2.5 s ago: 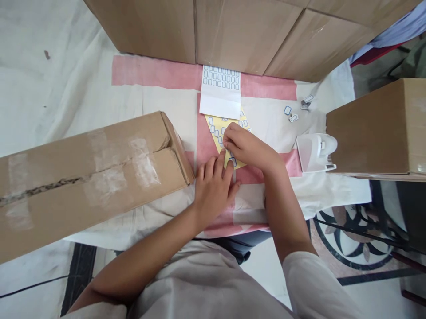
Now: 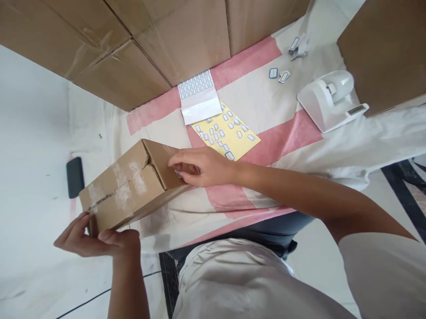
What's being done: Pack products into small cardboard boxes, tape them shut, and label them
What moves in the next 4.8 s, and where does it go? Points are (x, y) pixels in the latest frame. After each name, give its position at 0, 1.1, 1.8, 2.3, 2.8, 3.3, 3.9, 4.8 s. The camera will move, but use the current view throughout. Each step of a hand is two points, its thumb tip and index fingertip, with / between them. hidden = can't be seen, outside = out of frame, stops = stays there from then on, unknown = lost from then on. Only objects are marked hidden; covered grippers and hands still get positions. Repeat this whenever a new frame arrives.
small blue-bordered label: (178, 173) (178, 169) (175, 161) (175, 160) (175, 159) (177, 158) (174, 156) hidden
left hand: (107, 234)/(94, 217) (107, 232)/(100, 214) (107, 230)/(100, 215) (108, 228)/(101, 211) (108, 224)/(101, 207) (112, 220)/(101, 204) (112, 219)/(97, 205) unknown
right hand: (184, 171)/(171, 170) (179, 165)/(170, 156) (176, 158)/(184, 160) (179, 162)/(179, 164) (177, 161)/(178, 164) (177, 166)/(184, 165) (184, 163)/(176, 158) unknown

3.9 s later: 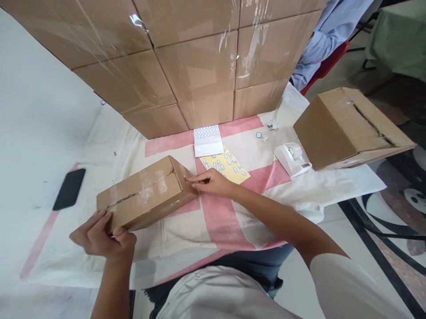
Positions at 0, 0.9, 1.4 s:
taped cardboard box: (146, 193) outside (340, 135)
right hand: (193, 185)/(186, 181) outside (347, 167)/(403, 149)

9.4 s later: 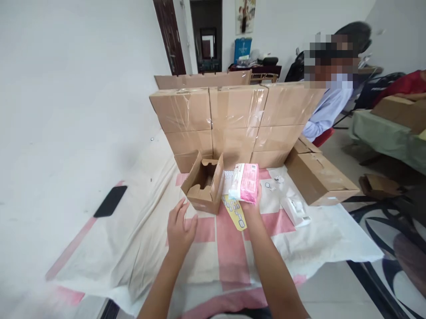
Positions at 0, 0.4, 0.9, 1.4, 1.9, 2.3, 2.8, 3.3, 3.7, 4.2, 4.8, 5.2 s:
cardboard box with black print: (204, 183) (209, 185) (231, 254) (220, 240) (219, 229) (213, 217) (223, 214) (198, 218) (195, 223) (202, 223) (186, 216) (191, 219)
pink soft product pack: (244, 183) (257, 163) (204, 233) (219, 220) (211, 237) (207, 216) (218, 211) hidden hidden hidden hidden hidden
yellow label sheet: (234, 212) (234, 212) (234, 212) (234, 212) (234, 212) (234, 212) (234, 212) (234, 212) (234, 212) (226, 240) (245, 214) (244, 216)
left hand: (198, 213)/(192, 197) (215, 212)/(212, 212) (211, 265)/(219, 241) (201, 254)/(206, 234) (196, 250)/(193, 234) (192, 231)/(191, 228) (203, 229)/(183, 210) (170, 220)/(163, 207) (167, 220)/(158, 200) (206, 233)/(201, 201) (176, 227)/(168, 198) (183, 232)/(179, 200)
right hand: (258, 175)/(245, 170) (262, 167)/(275, 137) (215, 250)/(191, 233) (230, 239)/(211, 231) (222, 253)/(205, 248) (213, 219)/(199, 219) (251, 199)/(242, 200) (226, 217)/(223, 199) (222, 221)/(230, 196) (229, 233)/(237, 215) (247, 216)/(249, 208) (245, 214)/(241, 206)

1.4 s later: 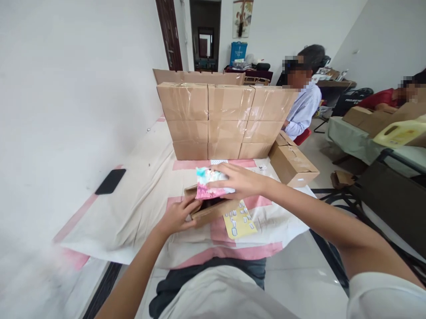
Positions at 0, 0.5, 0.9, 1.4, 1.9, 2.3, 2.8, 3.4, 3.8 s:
cardboard box with black print: (212, 206) (211, 198) (207, 190) (215, 185) (195, 188) (191, 196) (197, 195) (184, 190) (189, 191)
pink soft product pack: (213, 183) (206, 198) (201, 193) (211, 185) hidden hidden hidden hidden hidden
yellow label sheet: (239, 221) (239, 221) (239, 221) (239, 221) (239, 221) (239, 221) (227, 217) (233, 193) (230, 193)
left hand: (197, 218)/(201, 203) (192, 213)/(190, 201) (189, 201)/(188, 199) (198, 198)/(182, 184) (173, 187)/(166, 179) (168, 192)/(160, 177) (201, 203)/(197, 178) (176, 197)/(169, 175) (181, 200)/(178, 177)
right hand: (220, 195)/(207, 188) (214, 209)/(201, 205) (207, 195)/(195, 194) (237, 172)/(230, 176) (218, 187)/(216, 175) (214, 193)/(221, 176) (219, 208)/(226, 195) (235, 196)/(236, 190) (233, 194)/(230, 188)

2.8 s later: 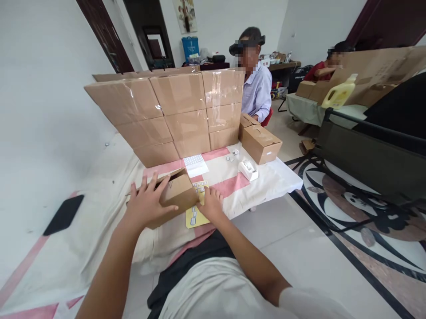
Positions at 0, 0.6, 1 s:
cardboard box with black print: (170, 197) (154, 196) (158, 196)
yellow label sheet: (198, 208) (209, 185) (208, 186)
left hand: (175, 204)/(166, 179) (144, 206)/(132, 185) (151, 207)/(143, 184)
right hand: (200, 203)/(205, 188) (214, 186)/(215, 180) (211, 185)/(208, 181)

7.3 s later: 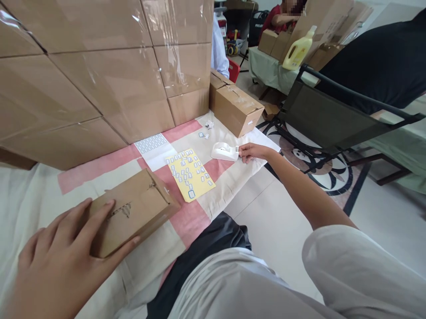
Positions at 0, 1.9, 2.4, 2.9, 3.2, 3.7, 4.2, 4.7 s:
cardboard box with black print: hidden (89, 231) (108, 215) (112, 212) (111, 214) (113, 214) (111, 216) (90, 226)
strip of clear tape: hidden hidden (138, 190) (142, 189) (148, 185) (151, 185) (146, 187) hidden
right hand: (237, 155)/(241, 155) (201, 181)/(203, 161) (150, 191)/(140, 179) (155, 191)/(143, 180) (156, 190)/(144, 180) (156, 190)/(144, 180) (157, 191)/(145, 176) (185, 154)/(178, 156)

